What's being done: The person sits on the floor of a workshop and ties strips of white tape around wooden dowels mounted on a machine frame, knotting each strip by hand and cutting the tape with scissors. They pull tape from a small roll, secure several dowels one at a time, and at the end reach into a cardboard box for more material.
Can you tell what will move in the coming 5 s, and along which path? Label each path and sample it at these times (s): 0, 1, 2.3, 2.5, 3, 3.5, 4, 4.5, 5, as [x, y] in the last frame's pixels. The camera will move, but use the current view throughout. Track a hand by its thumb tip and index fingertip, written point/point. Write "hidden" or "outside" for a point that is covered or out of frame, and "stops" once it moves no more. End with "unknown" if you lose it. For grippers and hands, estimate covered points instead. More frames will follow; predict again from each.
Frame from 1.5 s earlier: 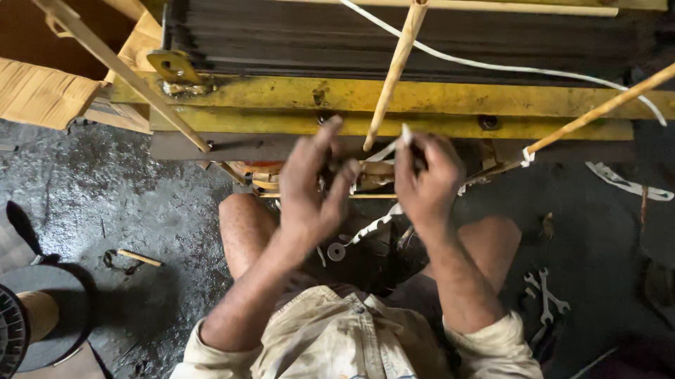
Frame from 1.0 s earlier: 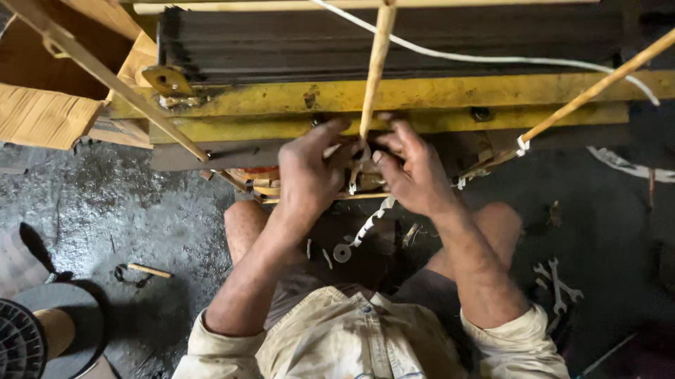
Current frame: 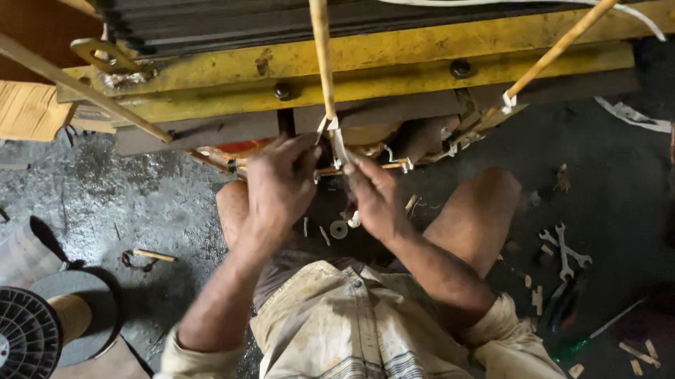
white cloth tape: [337, 145] [342, 135] [342, 139] [349, 120] [342, 133] [351, 133] [346, 138] [346, 134] [350, 142]
left hand: [316, 147]/[318, 130] [332, 164]/[330, 149] [344, 164]/[334, 147] [324, 162]/[322, 142] [336, 148]/[325, 151] [347, 148]/[355, 145] [344, 146]/[352, 143] [338, 148]/[350, 144] [347, 155]/[356, 153]
right hand: [350, 169]/[338, 151] [356, 156]/[355, 150] [351, 153]/[354, 142] [368, 96]/[384, 106] [347, 140]/[368, 144] [354, 188]/[368, 176] [366, 157]/[361, 147] [349, 144]/[355, 134] [355, 156]/[346, 145]

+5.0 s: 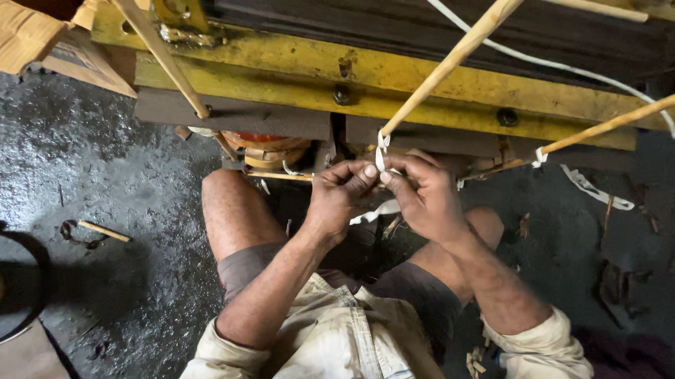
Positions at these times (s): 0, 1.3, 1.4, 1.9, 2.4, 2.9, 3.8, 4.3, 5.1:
white cloth tape: [380, 160] [382, 194] [379, 156] [363, 217] [372, 154] [380, 156] [370, 163] [358, 232] [279, 209]
metal cutting pliers: hidden hidden hidden [342, 229] [408, 215] [409, 175] [407, 181] [434, 120] hidden
left hand: [371, 171]/[378, 170] [375, 176]/[356, 173] [375, 167]/[360, 158] [364, 161]/[362, 172] [368, 169]/[369, 156] [381, 166]/[379, 159] [368, 174]/[366, 164] [377, 257]/[376, 244] [207, 196]/[198, 180]
right hand: [386, 175]/[380, 162] [372, 230]/[379, 224] [357, 232]/[362, 228] [341, 232]/[345, 230] [400, 222]/[403, 220] [414, 200]/[423, 191] [403, 196]/[421, 193] [443, 168]/[456, 147] [277, 180]/[276, 172]

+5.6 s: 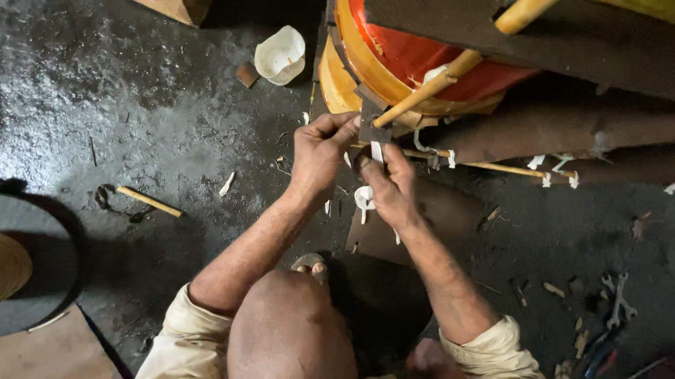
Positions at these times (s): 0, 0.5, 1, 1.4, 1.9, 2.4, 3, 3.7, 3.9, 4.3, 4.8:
white cloth tape: [377, 154] [372, 157] [389, 171] [396, 111] [379, 153] [363, 141] [330, 132] [358, 162] [356, 162] [358, 165] [352, 145]
left hand: [357, 122]/[363, 120] [352, 135]/[353, 116] [354, 211]/[355, 204] [356, 129]/[354, 103] [339, 122]/[338, 113] [325, 125]/[316, 135] [285, 138]/[281, 146] [361, 192]/[357, 194] [362, 203]/[359, 195] [367, 196]/[366, 189] [359, 200]/[365, 184]
right hand: [363, 162]/[361, 147] [354, 173]/[349, 145] [373, 176]/[410, 148] [392, 135]/[396, 122] [388, 168]/[400, 136] [376, 165]/[370, 151] [386, 159]/[357, 157] [376, 207]/[362, 197] [361, 150]/[359, 156] [360, 137]/[351, 143] [343, 164]/[344, 162]

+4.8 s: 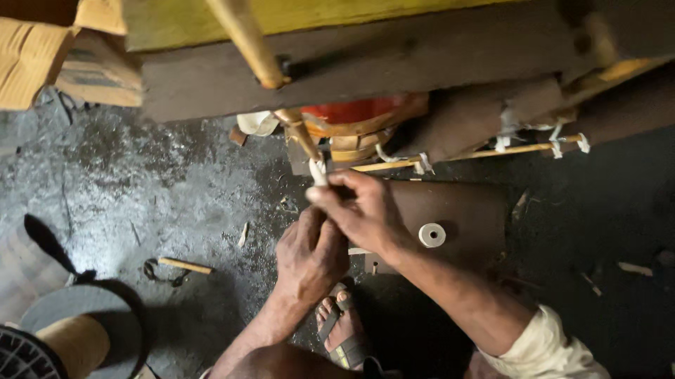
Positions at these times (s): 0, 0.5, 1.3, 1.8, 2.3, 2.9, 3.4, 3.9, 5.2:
white cloth tape: [319, 177] [326, 178] [329, 179] [332, 175] [334, 173] [331, 177] [329, 174] [331, 180] [345, 182]
left hand: [339, 226]/[338, 210] [329, 191]/[337, 195] [331, 199]/[316, 179] [312, 186]/[312, 184] [318, 170]/[312, 180] [334, 193]/[345, 183] [328, 189]/[340, 182] [327, 204]/[343, 190] [321, 200]/[304, 197]
right hand: [315, 197]/[320, 193] [345, 215]/[339, 209] [343, 183]/[346, 170] [356, 164]/[365, 162] [347, 182]/[360, 192] [344, 205]/[350, 197] [340, 203]/[337, 189] [342, 196]/[328, 178] [383, 201]/[375, 200]

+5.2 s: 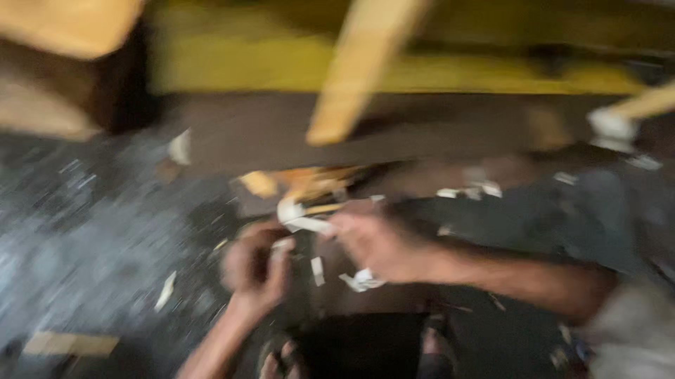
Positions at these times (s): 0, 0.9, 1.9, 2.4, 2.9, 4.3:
white cloth tape: [306, 223] [318, 266] [293, 222] [290, 225] [260, 236] [299, 262]
metal cutting pliers: hidden hidden [333, 229] [335, 221] [363, 262] [338, 309]
left hand: [280, 242]/[262, 240] [287, 217]/[281, 229] [293, 227]/[293, 221] [289, 230]/[289, 227] [262, 208]/[277, 219] [282, 182]/[286, 190]
right hand: [343, 242]/[334, 241] [545, 267]/[555, 261] [342, 251]/[342, 235] [343, 245]/[355, 208] [381, 280]/[382, 256] [363, 276]/[377, 268]

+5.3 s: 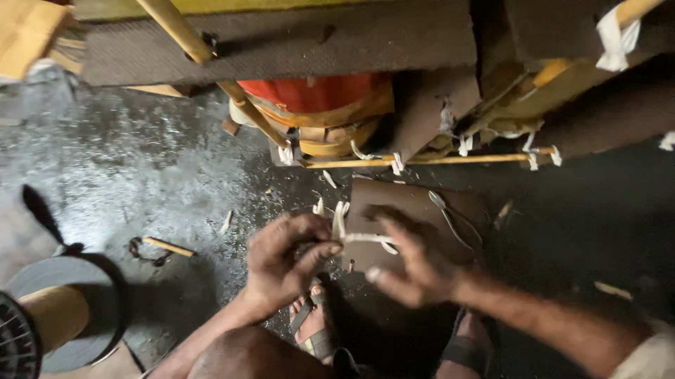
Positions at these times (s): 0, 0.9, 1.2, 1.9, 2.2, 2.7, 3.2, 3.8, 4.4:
white cloth tape: [356, 237] [323, 151] [365, 158] [305, 148] [314, 126] [174, 139] [235, 37] [208, 51] [240, 88]
left hand: [332, 245]/[322, 231] [226, 156]/[242, 170] [248, 141]/[268, 136] [259, 122]/[266, 110] [207, 112]/[206, 119] [145, 223]/[126, 206] [184, 49]/outside [175, 97]/[161, 66] [157, 116]/[151, 113]
right hand: [384, 269]/[377, 218] [362, 150]/[364, 139] [370, 159]/[377, 150] [313, 114]/[303, 111] [310, 136]/[319, 116] [243, 158]/[232, 93] [253, 5]/outside [252, 83]/outside [312, 96]/[302, 100]

